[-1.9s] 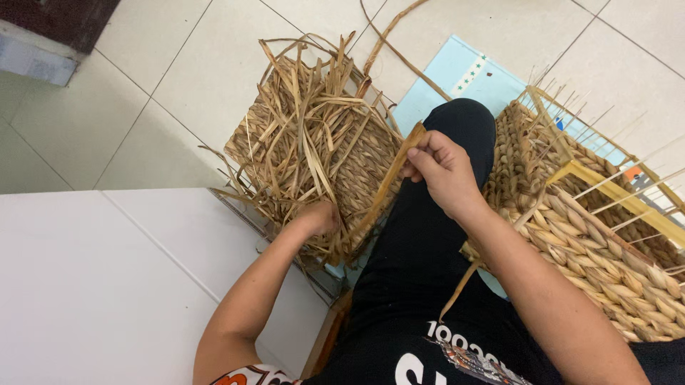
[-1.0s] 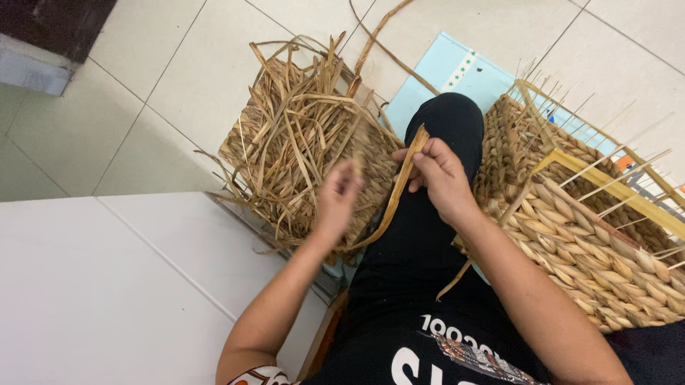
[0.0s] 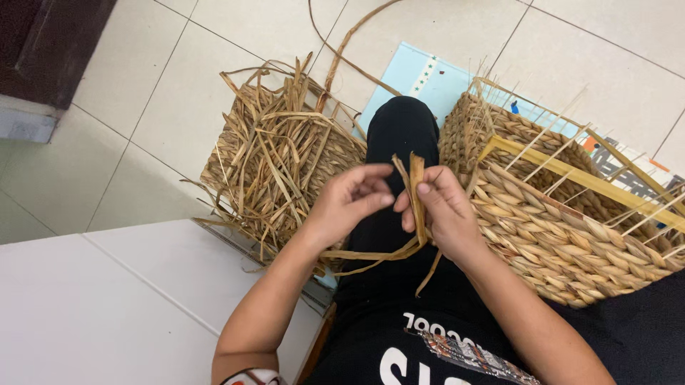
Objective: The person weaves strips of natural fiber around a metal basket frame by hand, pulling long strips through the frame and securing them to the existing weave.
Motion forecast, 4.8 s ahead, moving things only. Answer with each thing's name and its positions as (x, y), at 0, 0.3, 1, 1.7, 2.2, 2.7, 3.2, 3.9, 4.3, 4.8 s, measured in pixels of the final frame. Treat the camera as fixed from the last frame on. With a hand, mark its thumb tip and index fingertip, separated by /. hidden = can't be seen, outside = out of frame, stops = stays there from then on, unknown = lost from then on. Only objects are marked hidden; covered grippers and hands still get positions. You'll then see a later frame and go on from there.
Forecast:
partly woven basket with yellow metal frame: (557, 203) (557, 203) (557, 203) (539, 206) (544, 211) (533, 198) (517, 198) (517, 194) (520, 193) (524, 193)
pair of tan fiber strips: (407, 248) (417, 252) (617, 305) (674, 229) (644, 254) (669, 319) (641, 296) (609, 273) (632, 300) (604, 292)
left hand: (390, 204)/(392, 178) (417, 187)/(413, 179) (524, 243)/(524, 236) (595, 206)/(596, 191) (620, 168)/(610, 154) (547, 207)/(557, 199) (535, 205)/(540, 198) (515, 203)/(527, 197) (511, 207)/(511, 208) (566, 216)/(574, 204)
right hand: (425, 183)/(417, 183) (424, 200)/(418, 197) outside (669, 236)/(666, 228) (665, 250)/(667, 247) (585, 233)/(589, 224) (576, 215)/(578, 216) (554, 214)/(561, 210) (558, 218)/(560, 209) (569, 254)/(580, 242)

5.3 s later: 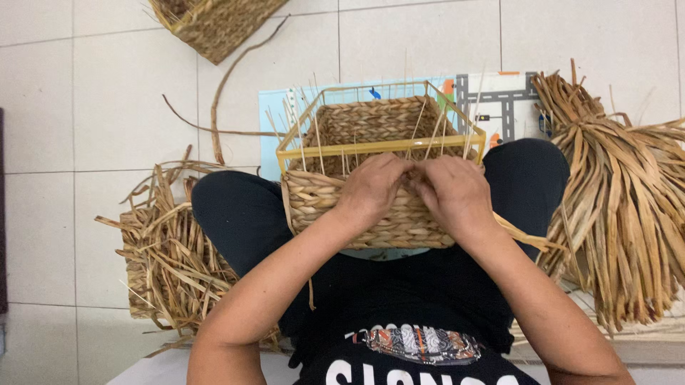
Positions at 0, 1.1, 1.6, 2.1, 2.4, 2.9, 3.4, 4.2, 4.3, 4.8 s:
partly woven basket with yellow metal frame: (380, 164) (377, 164) (370, 162) (373, 164) (375, 165) (376, 163) (375, 166) (395, 174) (399, 175) (385, 171)
pair of tan fiber strips: (500, 222) (471, 205) (493, 198) (498, 226) (490, 224) (447, 224) (448, 225) (408, 248) stops
left hand: (404, 178)/(410, 167) (414, 178)/(417, 176) (375, 188)/(382, 185) (414, 186)/(420, 171) (405, 172)/(411, 170) (406, 175)/(413, 168) (424, 169)/(423, 167) (464, 168)/(465, 160) (465, 169)/(466, 161) (173, 209)/(178, 211)
right hand: (419, 185)/(422, 165) (442, 194)/(451, 177) (408, 159)/(422, 154) (417, 199)/(422, 181) (430, 200)/(437, 194) (433, 182)/(417, 157) (466, 174)/(464, 155) (482, 179)/(494, 187) (498, 186)/(503, 190) (537, 180)/(539, 177)

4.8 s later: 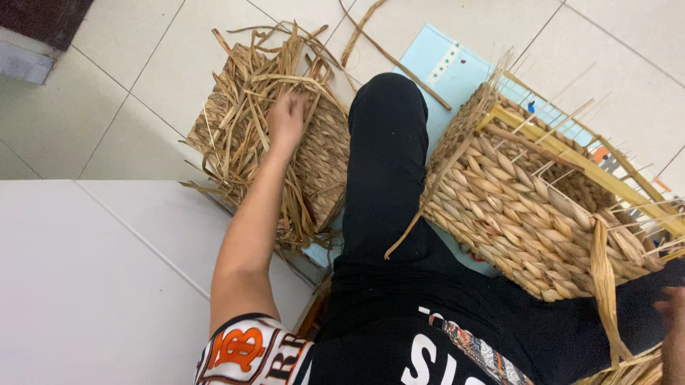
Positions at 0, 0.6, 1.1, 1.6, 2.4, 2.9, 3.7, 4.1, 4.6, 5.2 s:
partly woven basket with yellow metal frame: (546, 198) (546, 198) (546, 198) (546, 198) (546, 198) (545, 192) (538, 190) (539, 188) (541, 185) (547, 183)
pair of tan fiber strips: (604, 283) (604, 283) (604, 283) (604, 283) (604, 283) (604, 283) (604, 283) (604, 283) (604, 283) outside
long tan fiber strip with dark tip: hidden (285, 156) (253, 159) (536, 217) outside outside outside outside outside outside
left hand: (302, 96)/(302, 100) (297, 143)/(295, 146) (312, 116)/(311, 101) (438, 155)/(439, 143) (625, 283)/(631, 271) (608, 229)/(612, 219) (593, 240)/(599, 239) (596, 244)/(605, 243) (619, 225)/(635, 224) (615, 223)/(602, 219)
right hand: (659, 296)/(659, 294) (642, 289)/(643, 287) (526, 257)/(531, 230) (620, 301)/(622, 302) (640, 297)/(663, 285) (645, 267)/(652, 260) (634, 257)/(644, 250) (599, 232)/(609, 232) (622, 277)/(638, 273) (681, 262)/outside

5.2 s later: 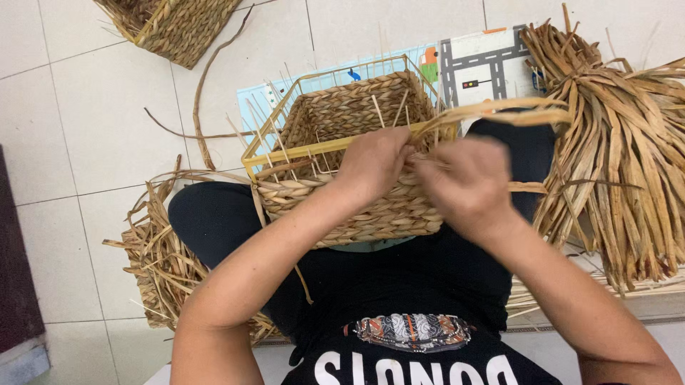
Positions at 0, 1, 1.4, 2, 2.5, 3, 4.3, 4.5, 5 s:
pair of tan fiber strips: (487, 110) (482, 132) (521, 152) (453, 159) (478, 195) (459, 214) (471, 134) (501, 119) (511, 158)
long tan fiber strip with dark tip: (519, 187) (454, 202) (486, 206) (510, 141) (514, 144) (508, 109) (457, 159) (504, 169) (510, 199)
left hand: (409, 151)/(403, 152) (414, 154)/(407, 159) (416, 147)/(417, 143) (423, 167)/(419, 161) (421, 156)/(424, 154) (430, 151)/(427, 144) (441, 150)/(429, 152) (438, 148)/(433, 149) (434, 159)/(433, 143)
right hand: (430, 165)/(430, 161) (451, 164)/(450, 161) (597, 148)/(607, 138) (447, 143)/(464, 144) (424, 203)/(430, 194) (464, 154)/(440, 168) (468, 144)/(467, 130) (449, 168)/(456, 162) (442, 153)/(443, 145)

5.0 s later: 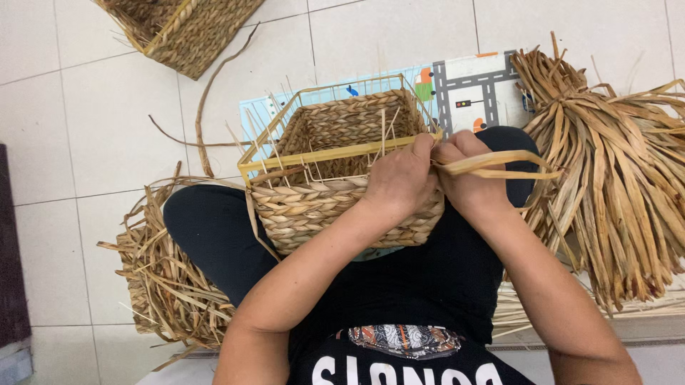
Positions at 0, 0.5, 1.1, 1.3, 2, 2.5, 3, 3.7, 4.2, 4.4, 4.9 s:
partly woven basket with yellow metal frame: (342, 168) (343, 170) (340, 169) (339, 167) (340, 167) (337, 168) (335, 167) (332, 168) (327, 181) (374, 175) (382, 169)
pair of tan fiber strips: (498, 163) (493, 154) (489, 166) (498, 165) (500, 123) (499, 137) (496, 139) (488, 142) (449, 164) (455, 199) (396, 196)
long tan fiber strip with dark tip: (503, 203) (479, 207) (479, 204) (483, 203) (483, 202) (477, 201) (474, 196) (465, 196) (449, 147) (454, 203) (441, 203)
left hand: (427, 165)/(425, 149) (433, 150)/(430, 152) (424, 157)/(416, 153) (422, 158)/(416, 151) (425, 156)/(417, 152) (419, 146)/(412, 139) (444, 134)/(445, 136) (429, 142)/(431, 139) (385, 168)/(390, 160) (352, 194)/(352, 194) (296, 190)/(298, 184)
right hand: (435, 159)/(435, 151) (443, 155)/(447, 158) (480, 127)/(483, 115) (473, 132)/(475, 132) (563, 80)/(549, 96) (600, 93)/(574, 126) (583, 100)/(564, 114) (446, 191)/(442, 181) (463, 142)/(459, 133) (521, 72)/(527, 65) (467, 98)/(489, 89)

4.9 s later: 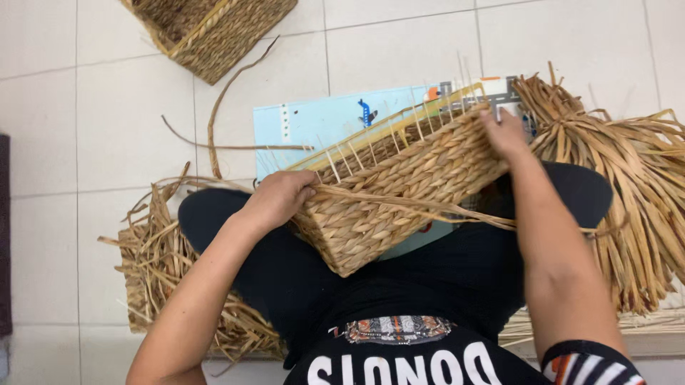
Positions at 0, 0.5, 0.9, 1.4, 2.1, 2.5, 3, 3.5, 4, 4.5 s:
partly woven basket with yellow metal frame: (396, 176) (405, 182) (424, 182) (432, 184) (430, 180) (430, 177) (431, 179) (429, 180) (432, 178) (435, 175)
pair of tan fiber strips: (412, 203) (409, 213) (411, 227) (413, 211) (416, 200) (378, 225) (385, 227) (389, 211) (391, 203) (418, 167)
long tan fiber strip with dark tip: (460, 212) (457, 228) (446, 236) (453, 224) (455, 217) (451, 196) (455, 195) (468, 198) stops
left hand: (314, 191)/(316, 185) (316, 192)/(316, 187) (317, 186)/(319, 183) (326, 188)/(326, 185) (326, 194)/(324, 185) (336, 198)/(336, 193) (341, 190)/(341, 189) (344, 191)/(345, 187) (348, 193)/(347, 187) (345, 202)/(345, 194)
right hand: (482, 115)/(504, 107) (495, 122)/(516, 114) (509, 163)/(534, 160) (495, 166)/(540, 150) (337, 194)/(336, 193) (364, 187)/(367, 179) (364, 219)/(370, 211) (352, 213)/(348, 206) (367, 199)/(363, 188) (352, 186)/(353, 187)

